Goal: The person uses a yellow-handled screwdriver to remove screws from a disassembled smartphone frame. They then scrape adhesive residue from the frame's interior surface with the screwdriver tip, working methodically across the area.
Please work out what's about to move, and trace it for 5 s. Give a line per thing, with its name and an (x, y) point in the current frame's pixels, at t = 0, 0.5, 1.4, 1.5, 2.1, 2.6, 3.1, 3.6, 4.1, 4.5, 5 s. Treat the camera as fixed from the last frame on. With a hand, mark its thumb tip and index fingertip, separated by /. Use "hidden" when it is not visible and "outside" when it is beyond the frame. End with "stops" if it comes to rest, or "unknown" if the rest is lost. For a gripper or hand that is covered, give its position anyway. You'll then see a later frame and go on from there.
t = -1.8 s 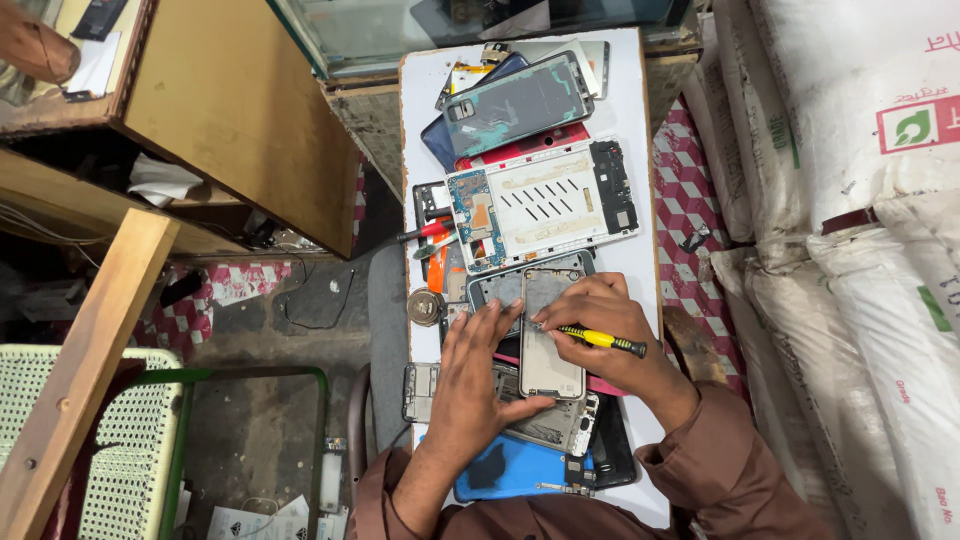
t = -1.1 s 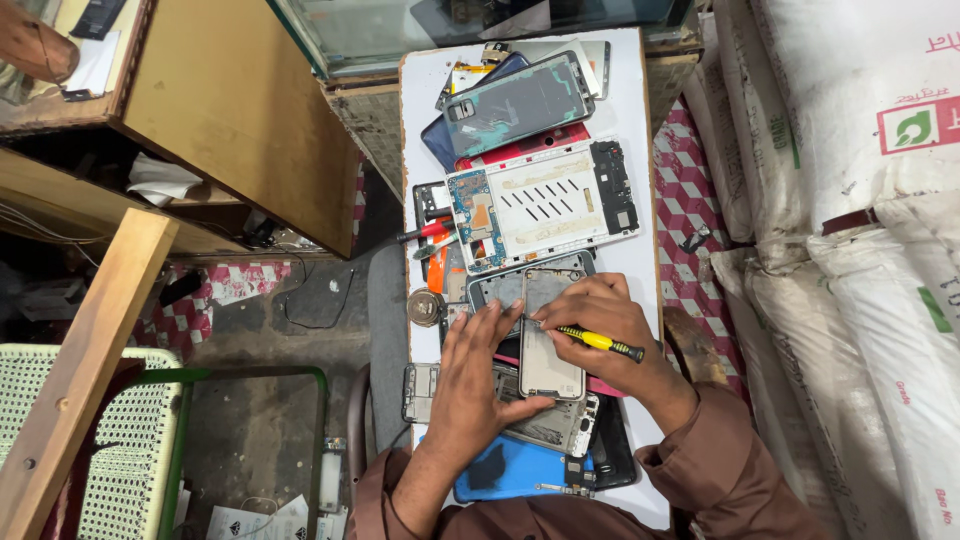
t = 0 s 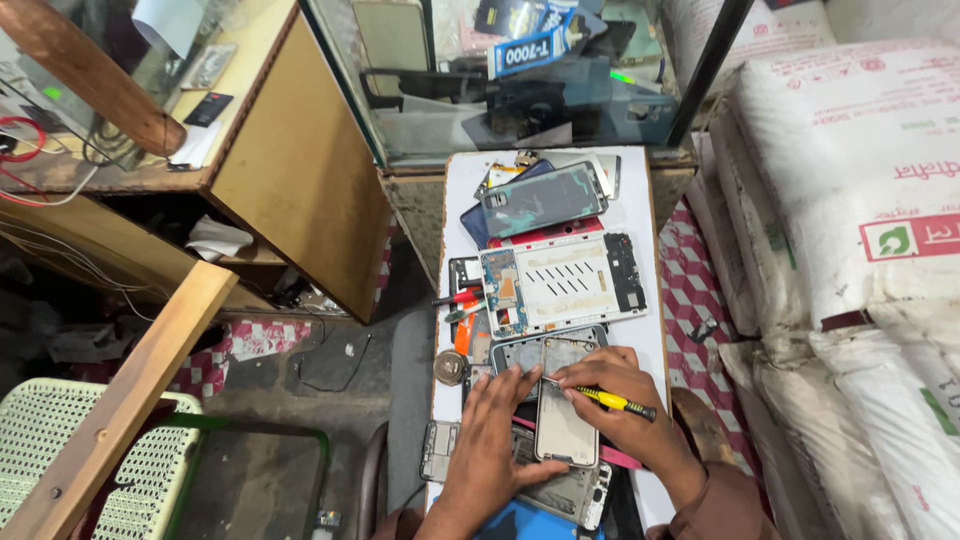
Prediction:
left hand: (565, 469)/(516, 368) (558, 464)/(522, 366) (567, 475)/(525, 372) (568, 474)/(528, 372) (566, 466)/(526, 369) (566, 467)/(527, 371) (568, 466)/(524, 367) (567, 468)/(529, 372) stops

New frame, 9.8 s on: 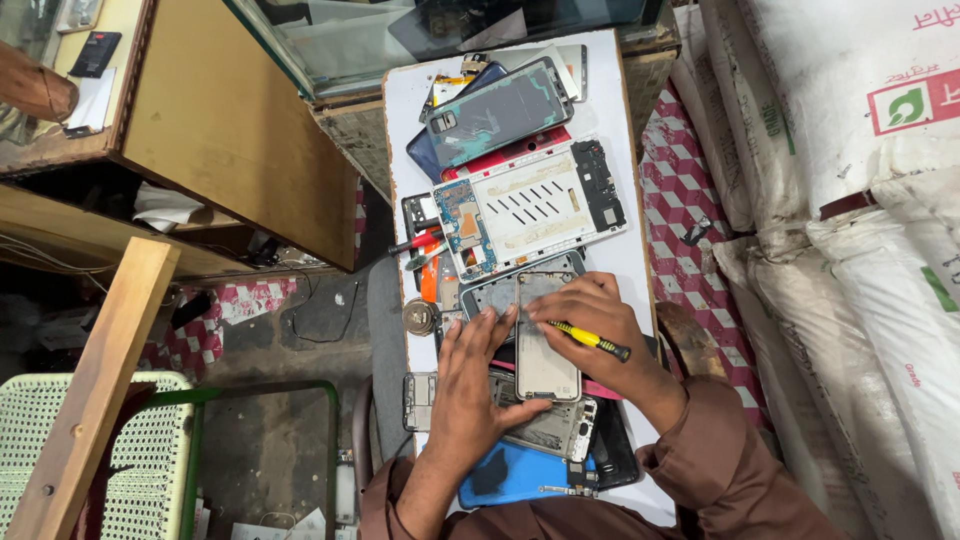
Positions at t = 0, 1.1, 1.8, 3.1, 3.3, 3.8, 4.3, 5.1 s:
right hand: (542, 332)/(536, 319) (543, 346)/(539, 335) (540, 344)/(535, 334) (543, 346)/(537, 335) (541, 347)/(535, 337) (543, 357)/(537, 347) stops

